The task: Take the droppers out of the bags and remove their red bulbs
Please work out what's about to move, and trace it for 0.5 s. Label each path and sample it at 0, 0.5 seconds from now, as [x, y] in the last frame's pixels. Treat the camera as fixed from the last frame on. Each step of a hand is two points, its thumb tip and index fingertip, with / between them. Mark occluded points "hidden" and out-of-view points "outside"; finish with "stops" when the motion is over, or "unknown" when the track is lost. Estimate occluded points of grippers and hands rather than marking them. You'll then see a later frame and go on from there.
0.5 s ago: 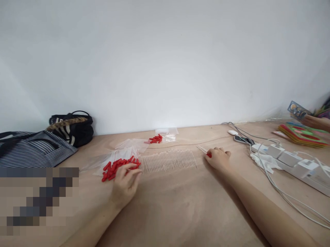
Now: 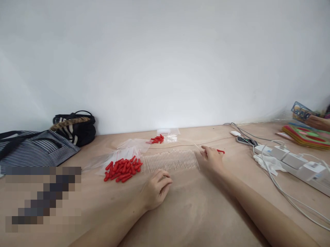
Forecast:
glass dropper with red bulb: [202, 152] [176, 177]
left hand: [168, 183]/[172, 185] [168, 180]/[172, 178]
right hand: [202, 153]/[200, 153] [176, 178]/[176, 177]

